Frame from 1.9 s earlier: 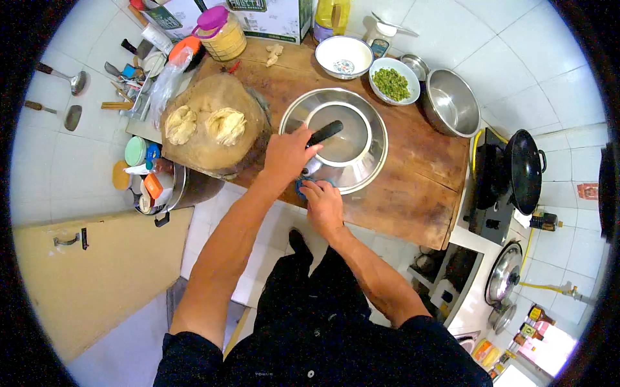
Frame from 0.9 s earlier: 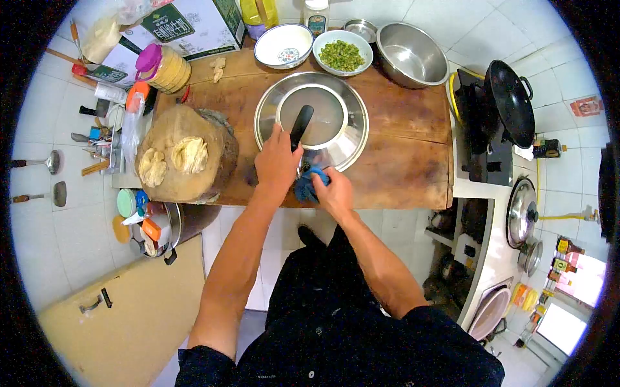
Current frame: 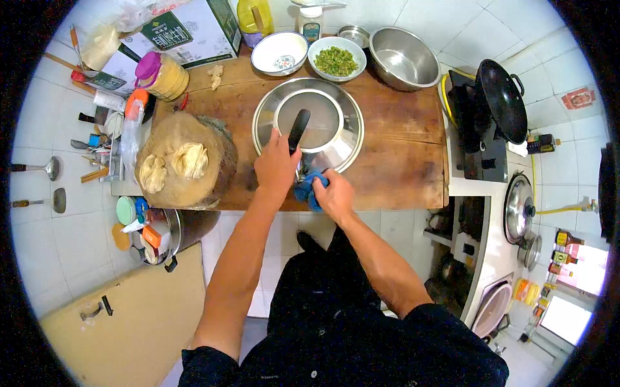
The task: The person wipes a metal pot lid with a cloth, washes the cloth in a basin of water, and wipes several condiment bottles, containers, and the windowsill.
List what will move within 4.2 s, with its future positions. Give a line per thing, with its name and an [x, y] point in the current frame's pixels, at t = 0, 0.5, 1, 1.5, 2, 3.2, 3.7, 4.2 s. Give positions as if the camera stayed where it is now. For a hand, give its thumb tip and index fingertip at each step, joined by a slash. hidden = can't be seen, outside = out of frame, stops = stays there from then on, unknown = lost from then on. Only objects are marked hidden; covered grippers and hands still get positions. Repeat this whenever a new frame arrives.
steel pot lid with glass center and black handle: [309, 125] [309, 126] [312, 125] [339, 133] [344, 131] [345, 150] stops
blue cloth: [309, 190] [311, 186] [321, 188] [370, 186] [368, 174] [348, 194] stops
left hand: [297, 147]/[282, 137] [296, 147]/[283, 143] [307, 150]/[289, 143] [334, 170]/[315, 159] [339, 175]/[336, 140] [348, 197]/[363, 152] stops
right hand: [315, 178]/[323, 179] [316, 179]/[322, 178] [327, 177]/[335, 173] [381, 179]/[379, 177] [370, 172]/[372, 168] [364, 175]/[366, 181] [364, 176]/[366, 178] [364, 180]/[363, 185]

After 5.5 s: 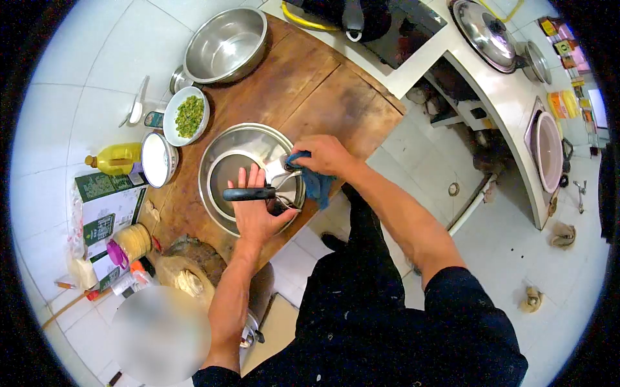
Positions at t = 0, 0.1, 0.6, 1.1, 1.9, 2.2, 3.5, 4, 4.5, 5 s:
steel pot lid with glass center and black handle: [246, 179] [246, 179] [251, 179] [253, 183] [270, 189] [270, 188] [261, 186] stops
blue cloth: [314, 179] [313, 176] [322, 185] [303, 195] [312, 211] [314, 203] [293, 206] [287, 204] [287, 207] [289, 216]
left hand: [293, 211]/[261, 169] [293, 211]/[261, 170] [292, 217]/[261, 169] [289, 218]/[261, 169] [291, 185]/[269, 165] [290, 185]/[270, 164] [272, 188]/[264, 164] stops
right hand: [297, 162]/[296, 154] [292, 160]/[290, 153] [317, 172]/[323, 167] [301, 195]/[304, 190] [315, 198]/[315, 195] [317, 186]/[321, 185] [289, 189]/[297, 198] [282, 181]/[290, 192] [284, 178]/[290, 189] [284, 189]/[290, 198]

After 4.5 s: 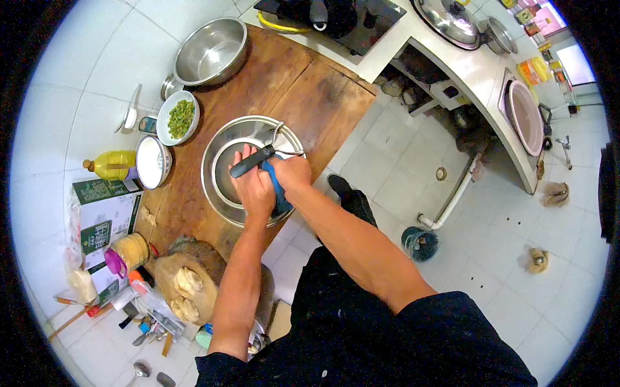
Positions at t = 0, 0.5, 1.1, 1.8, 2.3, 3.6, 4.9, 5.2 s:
blue cloth: [277, 188] [280, 199] [285, 187] [308, 160] [310, 167] [304, 223] [293, 186] [295, 196]
right hand: [272, 160]/[279, 171] [273, 173]/[280, 183] [292, 157]/[290, 175] [304, 153]/[301, 147] [301, 158]/[304, 150] [297, 204]/[298, 208] [295, 193]/[292, 184] [294, 190]/[296, 182]

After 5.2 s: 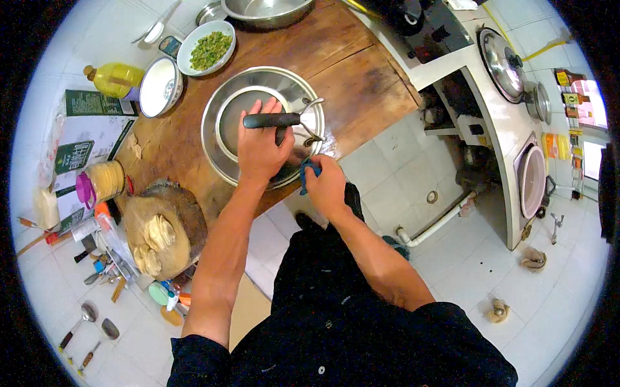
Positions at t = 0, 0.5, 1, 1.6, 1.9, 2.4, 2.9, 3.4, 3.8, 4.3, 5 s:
blue cloth: [307, 174] [290, 185] [275, 224] [297, 195] [253, 195] [308, 177] [332, 134] [349, 113] [319, 47] [230, 96] [276, 82]
left hand: [288, 130]/[280, 105] [288, 130]/[280, 107] [288, 129]/[279, 106] [286, 161]/[278, 111] [294, 151]/[281, 105] [293, 151]/[281, 108] [292, 150]/[285, 106] [284, 140]/[273, 118] [255, 159]/[222, 155] [275, 152]/[213, 154] [275, 153]/[217, 152]
right hand: [308, 168]/[313, 160] [297, 176]/[299, 175] [275, 205]/[277, 206] [306, 183]/[297, 176] [263, 199]/[254, 187] [317, 178]/[318, 174] [330, 118]/[332, 108] [358, 101]/[357, 96] [323, 38]/[318, 35] [246, 107]/[226, 102] [282, 85]/[281, 76]

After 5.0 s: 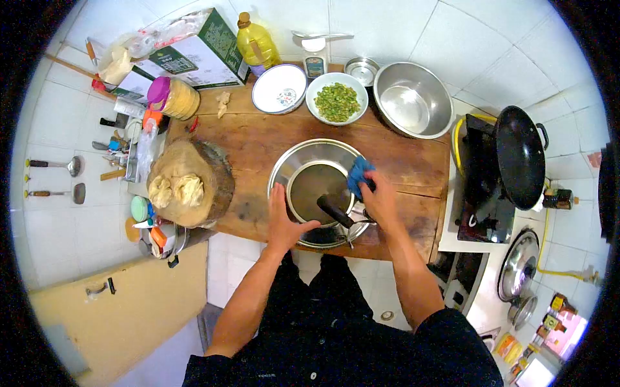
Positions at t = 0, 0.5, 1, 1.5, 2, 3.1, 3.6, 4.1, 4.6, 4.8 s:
steel pot lid with glass center and black handle: [321, 193] [318, 199] [317, 199] [325, 204] [344, 215] stops
blue cloth: [359, 177] [377, 177] [336, 241] [295, 231] [349, 251] [291, 221] [277, 212] [285, 224] [325, 298] [284, 244]
left hand: [317, 223]/[281, 186] [299, 226]/[286, 175] [296, 231]/[296, 176] [288, 221]/[295, 187] [298, 218]/[327, 179] [319, 214]/[363, 192] [320, 230]/[357, 193] unknown
right hand: [361, 184]/[366, 176] [380, 184]/[384, 177] [336, 243]/[349, 238] [294, 246]/[297, 236] [346, 261]/[356, 252] [296, 235]/[298, 219] [277, 213]/[284, 204] [287, 237]/[292, 224] [331, 301]/[336, 300] [278, 255]/[291, 245]

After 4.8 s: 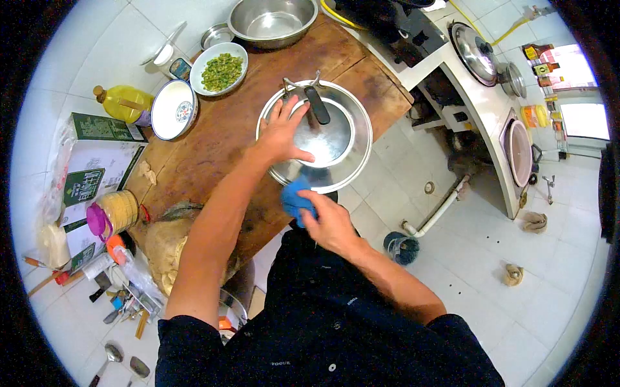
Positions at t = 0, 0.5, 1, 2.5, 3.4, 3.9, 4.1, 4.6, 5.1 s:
steel pot lid with glass center and black handle: [316, 135] [316, 134] [318, 135] hidden [324, 118] [325, 118] [327, 113] [331, 98] [333, 104]
blue cloth: [297, 199] [279, 189] [272, 188] [264, 184] [313, 182] [326, 180] [345, 169] [366, 143] [390, 106]
right hand: [304, 213]/[304, 194] [289, 193]/[284, 182] [287, 195]/[286, 186] [267, 177]/[270, 166] [321, 186]/[323, 182] [334, 186]/[334, 182] [353, 174]/[353, 173] [373, 149]/[373, 150] [396, 112]/[396, 107]

